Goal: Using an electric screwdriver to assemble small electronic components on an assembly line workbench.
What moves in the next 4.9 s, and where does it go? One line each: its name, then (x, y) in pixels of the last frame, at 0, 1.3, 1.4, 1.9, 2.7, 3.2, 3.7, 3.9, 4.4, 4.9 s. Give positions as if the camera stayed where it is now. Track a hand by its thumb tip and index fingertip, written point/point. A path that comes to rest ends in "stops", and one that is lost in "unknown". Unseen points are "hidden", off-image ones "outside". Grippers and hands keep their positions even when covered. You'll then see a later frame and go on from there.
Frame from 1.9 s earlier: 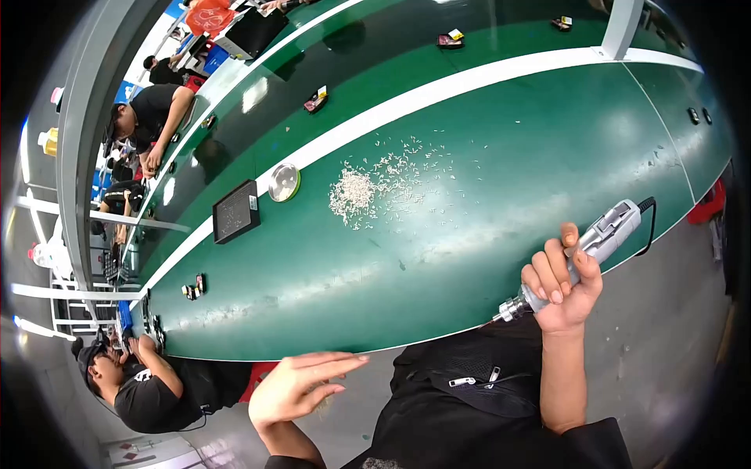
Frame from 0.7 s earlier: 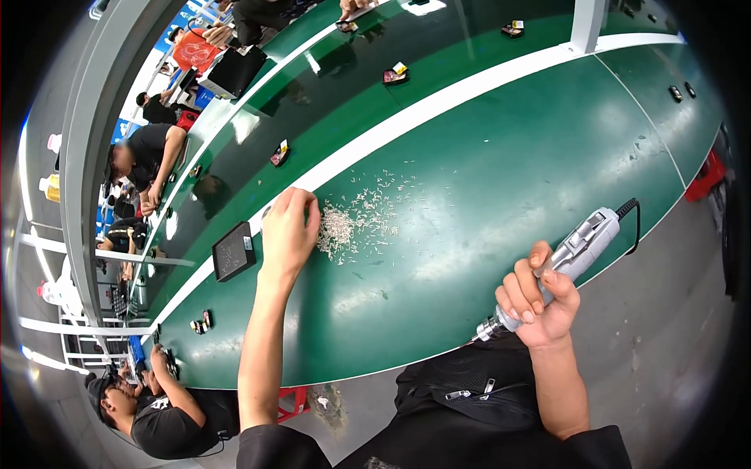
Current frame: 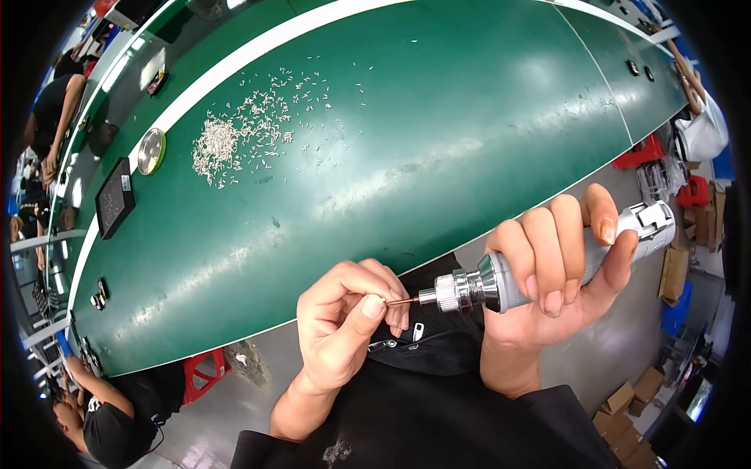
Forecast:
silver-grey electric screwdriver: (552, 260) (520, 197) (519, 194) (534, 192) (518, 243) (505, 246) (564, 227) (614, 209) (579, 172) (570, 165)
small black and red electronic module: (156, 81) (156, 81) (116, 89) (133, 79) (453, 199) (461, 209) (459, 223) (458, 230) stops
left hand: (379, 301)/(391, 299) (139, 111)/(127, 115) (147, 101)/(133, 109) (149, 101)/(144, 86) (418, 220)/(446, 184) (427, 225)/(451, 195) (428, 240)/(448, 212) (427, 246)/(447, 216) (413, 254)/(439, 221) (413, 258)/(439, 222)
right hand: (634, 229)/(615, 234) (538, 167)/(527, 178) (535, 170)/(523, 180) (533, 178)/(523, 184) (505, 239)/(492, 254) (481, 243)/(476, 252) (552, 234)/(542, 241) (659, 196)/(631, 202) (614, 147)/(582, 162) (604, 145)/(573, 160)

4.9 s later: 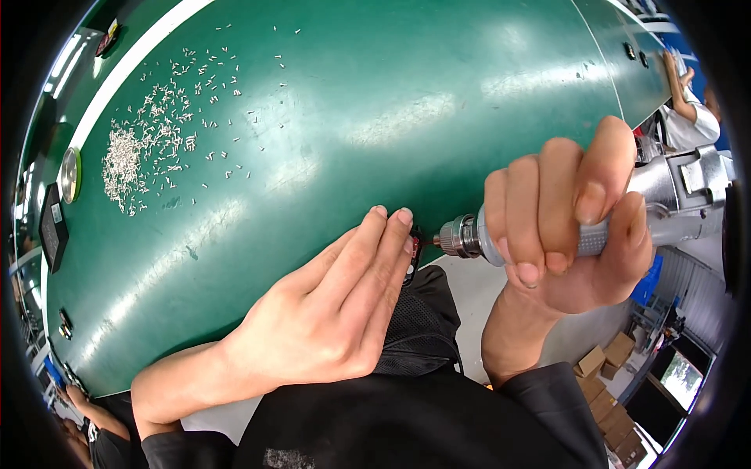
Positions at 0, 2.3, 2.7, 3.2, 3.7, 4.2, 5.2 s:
silver-grey electric screwdriver: (593, 217) (541, 203) (577, 308) (540, 375) (552, 402) (554, 299) (510, 213)
small black and red electronic module: (412, 254) (66, 305) stops
small black and red electronic module: (107, 39) (107, 39) (107, 39) (107, 39) (107, 39) (107, 39) (61, 135)
tiny silver screw: hidden hidden (310, 351) (309, 401) (324, 387) (322, 345) hidden
left hand: (358, 285)/(389, 243) (104, 194)/(101, 199) (280, 338)/(283, 345) (294, 403)/(320, 393) (324, 388)/(333, 382) (182, 335)/(201, 259) (65, 139)/(57, 122)
right hand: (650, 202)/(597, 210) (561, 173)/(546, 180) (656, 266)/(638, 278) (661, 337)/(640, 354) (646, 399)/(628, 389) (628, 263)/(613, 271) (515, 189)/(503, 196)

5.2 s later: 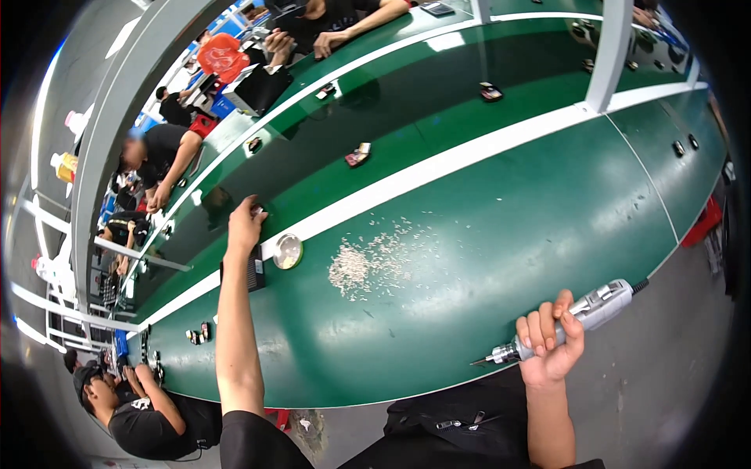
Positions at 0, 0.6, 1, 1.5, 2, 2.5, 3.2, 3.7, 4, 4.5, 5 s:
silver-grey electric screwdriver: (566, 324) (571, 330) (560, 362) (531, 369) (541, 366) (584, 345) (568, 327) (565, 339) (588, 343) (571, 322) (576, 321)
small black and red electronic module: (257, 209) (402, 264) (486, 343) (496, 351) (498, 353) (498, 360) (504, 362) (502, 356) (463, 361) (220, 308) (220, 308)
left hand: (261, 215)/(254, 197) (386, 275)/(403, 239) (459, 356)/(484, 329) (473, 363)/(489, 343) (476, 366)/(492, 346) (478, 368)/(485, 350) (471, 371)/(490, 349) (475, 367)/(489, 347) (432, 375)/(446, 356) (319, 286)/(315, 273) (323, 272)/(325, 268)
right hand: (568, 310)/(562, 315) (571, 316)/(566, 320) (559, 360)/(550, 365) (513, 375)/(508, 376) (526, 366)/(521, 367) (615, 340)/(599, 341) (591, 313)/(573, 324) (534, 354)/(539, 342) (591, 382)/(583, 370) (584, 315)/(574, 318) (587, 314)/(577, 316)

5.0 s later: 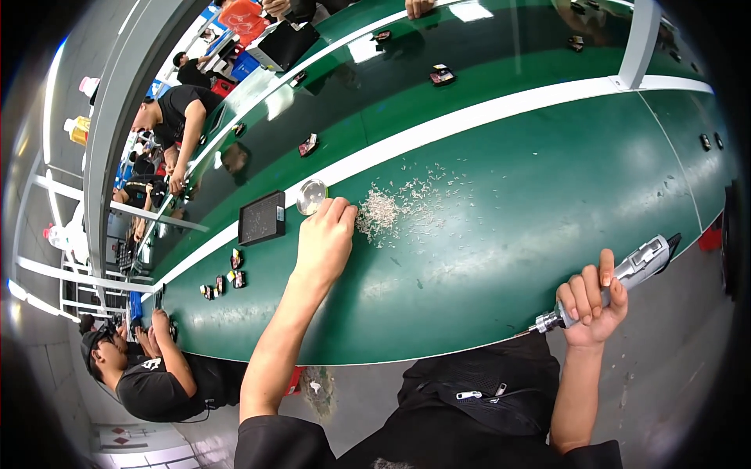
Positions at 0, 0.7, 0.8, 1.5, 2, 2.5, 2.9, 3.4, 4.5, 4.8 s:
silver-grey electric screwdriver: (608, 285) (603, 320) (601, 322) (601, 319) (588, 303) (593, 305) (597, 304) (577, 331) (605, 281) (595, 276)
small black and red electronic module: (309, 144) (309, 144) (309, 144) (309, 144) (309, 144) (276, 165) (429, 250) (502, 309) (515, 324) (517, 327)
tiny silver screw: hidden (484, 343) (485, 346) (501, 336) (497, 328) hidden hidden hidden hidden hidden
left hand: (350, 217)/(352, 212) (478, 341)/(486, 347) (479, 343)/(488, 352) (495, 334)/(497, 334) (289, 174)/(273, 163) (281, 166)/(272, 157) (414, 251)/(443, 216) (489, 315)/(512, 289) (486, 336)/(505, 309) (481, 340)/(503, 309)
right hand: (619, 278)/(608, 281) (654, 301)/(634, 304) (653, 302)/(634, 305) (643, 303)/(627, 307) (610, 283)/(601, 288) (603, 291)/(593, 295) (601, 295)/(592, 298) (570, 332)/(563, 335) (626, 265)/(606, 268) (613, 260)/(596, 266)

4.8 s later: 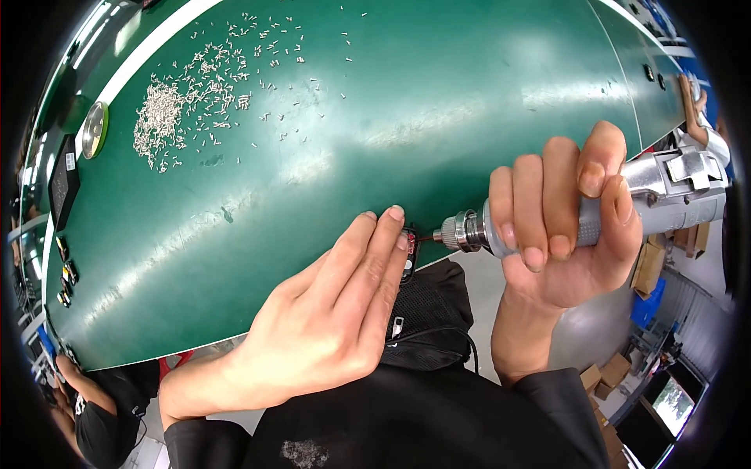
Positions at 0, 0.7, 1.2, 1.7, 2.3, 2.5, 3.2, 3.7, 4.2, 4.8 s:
silver-grey electric screwdriver: (593, 211) (645, 247) (548, 186) (561, 190) (560, 208) (583, 281) (575, 329) (585, 320) (560, 249) (527, 215)
small black and red electronic module: (408, 253) (396, 253) (65, 285) stops
small black and red electronic module: (89, 43) (89, 43) (89, 43) (89, 43) (89, 43) (89, 43) (89, 43) (89, 43) (89, 43) (84, 81)
tiny silver screw: hidden hidden hidden hidden hidden (311, 324) (358, 366) (378, 326) (366, 311) hidden
left hand: (355, 292)/(383, 240) (347, 289)/(368, 253) (109, 192)/(96, 161) (136, 125)/(139, 114) (173, 219)/(177, 230) (309, 329)/(318, 322) (362, 370)/(367, 355) (373, 318)/(369, 318) (161, 238)/(186, 210) (95, 85)/(82, 86)
right hand: (631, 191)/(595, 192) (630, 321)/(614, 279) (568, 169)/(552, 177) (562, 176)/(549, 185) (564, 179)/(549, 187) (642, 230)/(641, 254) (665, 286)/(649, 302) (653, 297)/(633, 308) (604, 210)/(593, 218) (546, 196)/(527, 204)

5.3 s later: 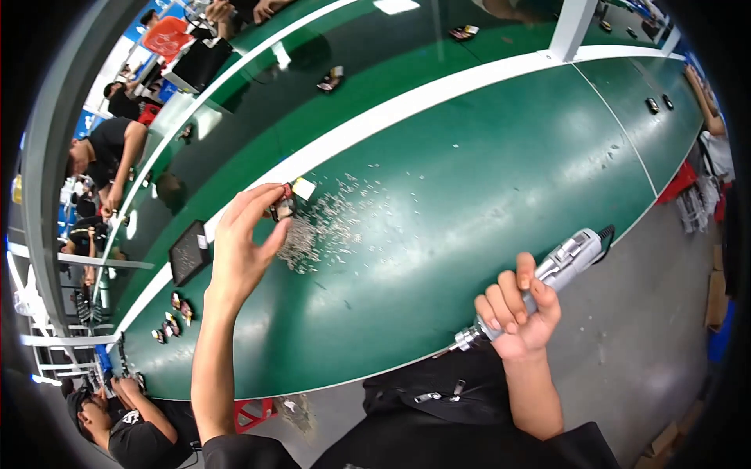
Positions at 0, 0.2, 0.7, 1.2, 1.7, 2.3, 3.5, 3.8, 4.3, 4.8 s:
silver-grey electric screwdriver: (530, 288) (530, 300) (519, 328) (510, 330) (564, 292) (541, 274) (564, 269) (543, 266) stops
small black and red electronic module: (283, 203) (413, 298) (442, 311) (456, 314) (456, 322) (455, 323) (264, 315) (179, 300) stops
left hand: (282, 225)/(281, 192) (395, 312)/(410, 280) (429, 318)/(437, 300) (439, 338)/(445, 312) (431, 345)/(443, 314) (429, 345)/(443, 315) (301, 336)/(280, 311) (261, 271)/(251, 257) (270, 252)/(270, 247) (268, 251)/(267, 243)
right hand: (538, 278)/(527, 284) (539, 289)/(529, 295) (523, 321)/(515, 328) (491, 328)/(483, 329) (583, 271)/(557, 275) (555, 246)/(526, 258) (583, 278)/(570, 277) (549, 254)/(542, 263) (557, 256)/(548, 265) (556, 255)/(547, 261)

